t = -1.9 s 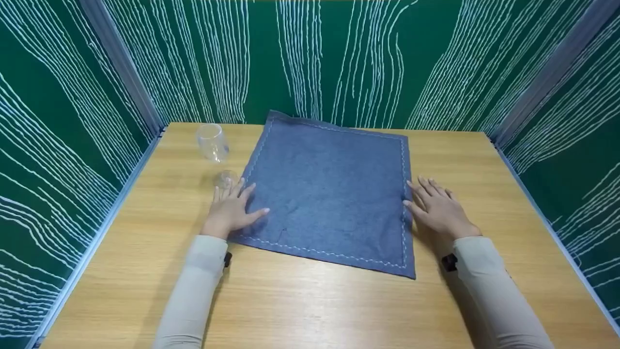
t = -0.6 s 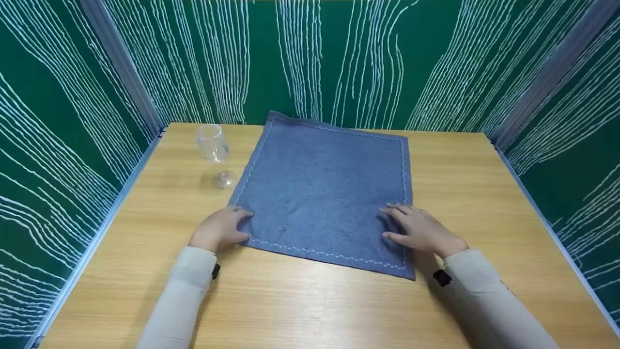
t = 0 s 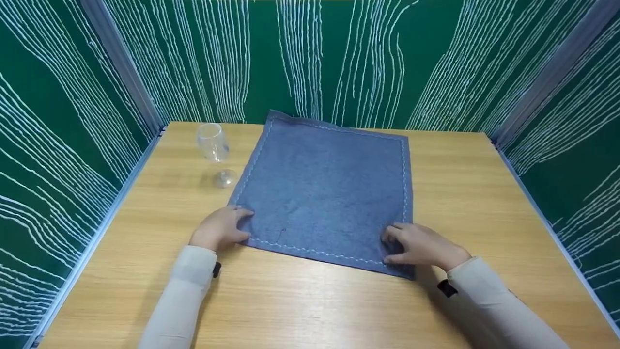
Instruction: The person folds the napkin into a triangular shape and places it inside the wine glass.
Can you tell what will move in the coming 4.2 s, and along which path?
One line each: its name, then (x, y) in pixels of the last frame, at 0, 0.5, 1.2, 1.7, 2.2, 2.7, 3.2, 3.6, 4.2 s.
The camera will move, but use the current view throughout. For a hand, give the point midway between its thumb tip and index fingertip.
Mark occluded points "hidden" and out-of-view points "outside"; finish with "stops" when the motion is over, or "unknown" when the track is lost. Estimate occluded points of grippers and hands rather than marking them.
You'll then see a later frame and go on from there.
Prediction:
right hand: (397, 250) (402, 264) (408, 252) (405, 229) (404, 207) (392, 185) (377, 179) (366, 172) (358, 177)

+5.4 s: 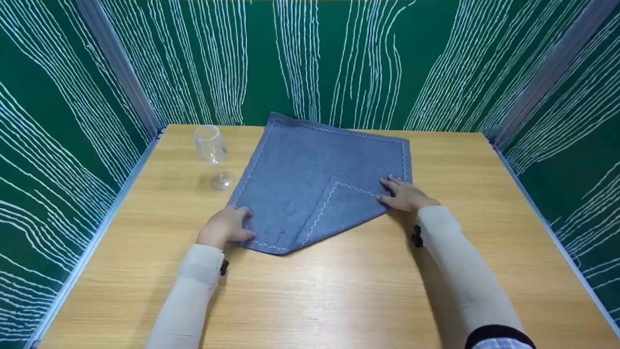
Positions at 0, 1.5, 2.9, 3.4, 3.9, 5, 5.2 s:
blue-gray cloth napkin with white stitching: (323, 183) (332, 183) (333, 185) (338, 188) (344, 193) (348, 197) (348, 196)
left hand: (266, 222) (273, 201) (275, 202) (276, 201) (278, 205) stops
right hand: (391, 186) (402, 204) (405, 196) (409, 205) (414, 212) (395, 212) (384, 207)

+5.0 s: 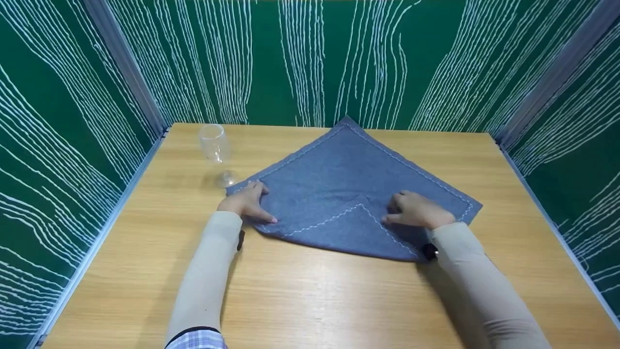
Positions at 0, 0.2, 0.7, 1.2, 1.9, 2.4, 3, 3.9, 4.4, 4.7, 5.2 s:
blue-gray cloth napkin with white stitching: (352, 197) (351, 196) (352, 197) (351, 197) (351, 188) (351, 186) (350, 187) (354, 198) (356, 204) stops
left hand: (285, 204) (285, 205) (285, 204) (284, 204) (281, 200) (279, 199) (279, 199) (281, 209) (283, 217) (283, 220) (274, 219)
right hand: (399, 212) (387, 208) (386, 211) (390, 215) (383, 166) (379, 165) (376, 178) (380, 189) (383, 195) (383, 197) (384, 200)

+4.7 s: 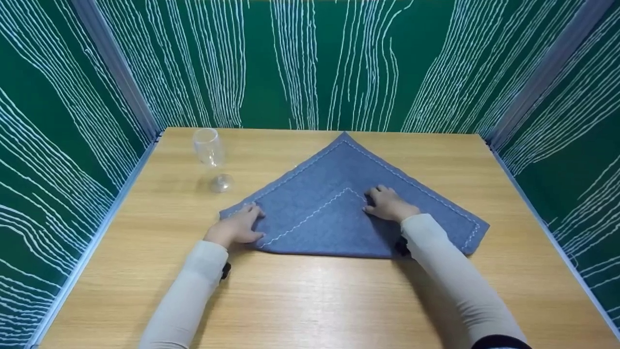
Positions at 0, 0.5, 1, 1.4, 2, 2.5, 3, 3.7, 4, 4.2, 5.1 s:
left hand: (278, 223) (269, 222) (248, 212) (248, 213) (247, 214) (247, 213) (248, 213) (247, 213) (246, 215) (247, 218) (250, 232)
right hand: (377, 199) (378, 202) (378, 202) (377, 199) (381, 168) (381, 172) (387, 166) (388, 183) (389, 186) stops

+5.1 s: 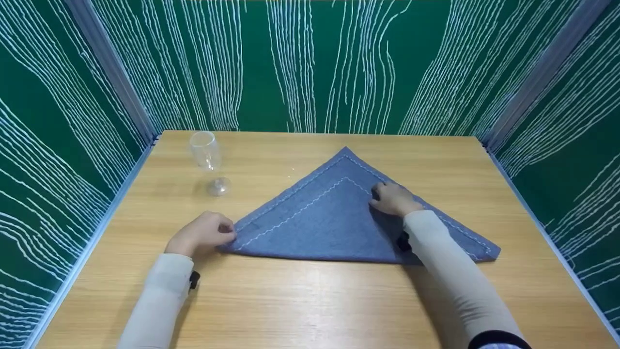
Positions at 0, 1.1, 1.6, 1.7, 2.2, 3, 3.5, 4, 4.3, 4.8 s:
left hand: (248, 236) (248, 226) (248, 220) (249, 221) (248, 226) (247, 236) stops
right hand: (384, 192) (386, 169) (388, 167) (389, 177) (390, 184) (392, 190) (388, 184) (382, 178) (384, 168) (389, 173)

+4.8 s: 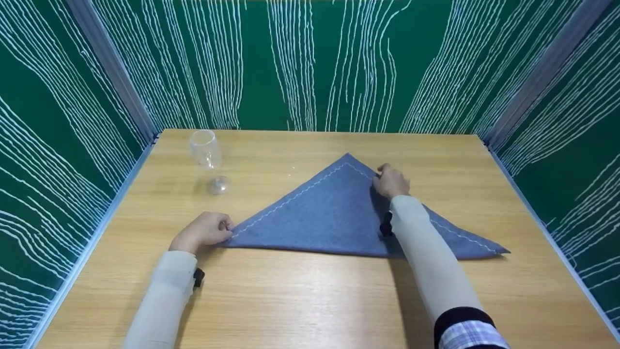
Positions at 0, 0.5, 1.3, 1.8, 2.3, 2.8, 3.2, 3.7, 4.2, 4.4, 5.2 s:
left hand: (244, 231) (244, 231) (245, 230) (248, 225) (249, 226) (247, 227) (243, 232) (240, 233) (265, 219) (281, 226) (312, 245)
right hand: (390, 172) (397, 184) (402, 176) (400, 173) (400, 176) (404, 180) (408, 181) (415, 188) (414, 186) (411, 189) (398, 206)

